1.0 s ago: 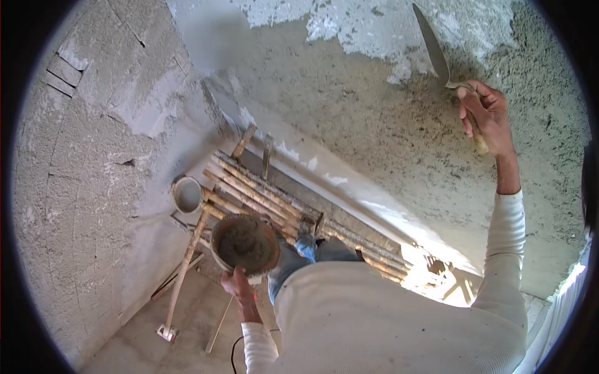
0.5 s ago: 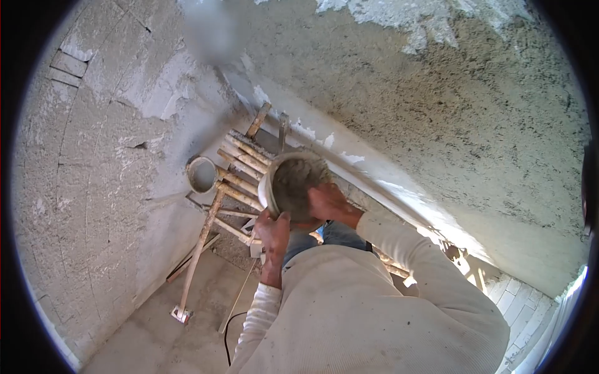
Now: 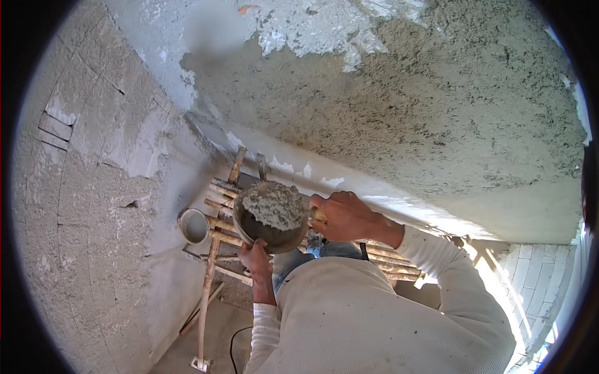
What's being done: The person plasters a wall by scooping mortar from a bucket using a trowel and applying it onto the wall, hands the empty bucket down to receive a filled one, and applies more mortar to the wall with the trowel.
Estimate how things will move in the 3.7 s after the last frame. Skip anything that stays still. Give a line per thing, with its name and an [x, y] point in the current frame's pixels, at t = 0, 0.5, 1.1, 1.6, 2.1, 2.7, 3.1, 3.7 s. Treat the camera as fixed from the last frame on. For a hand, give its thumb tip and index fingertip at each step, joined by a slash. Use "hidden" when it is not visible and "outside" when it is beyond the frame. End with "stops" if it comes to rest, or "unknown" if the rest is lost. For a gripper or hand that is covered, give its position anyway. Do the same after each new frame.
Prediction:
steel trowel with wooden handle: [280, 209] [458, 41] [300, 219] [297, 209] [228, 237] [325, 158] [283, 230] [231, 210]
round mortar bucket: [271, 221] [251, 250] [294, 214] [291, 207] [253, 249] [243, 255] [270, 220] [249, 238]
left hand: [261, 243]/[258, 246] [249, 264]/[246, 261] [281, 234]/[278, 227] [279, 230]/[277, 225] [248, 266]/[244, 267] [240, 277]/[239, 276] [264, 245]/[262, 239] [249, 262]/[245, 259]
right hand: [313, 223]/[317, 208] [481, 64]/[467, 58] [317, 223]/[313, 214] [318, 227]/[320, 223] [284, 234]/[283, 218] [355, 167]/[357, 165] [300, 243]/[302, 235] [267, 217]/[268, 205]

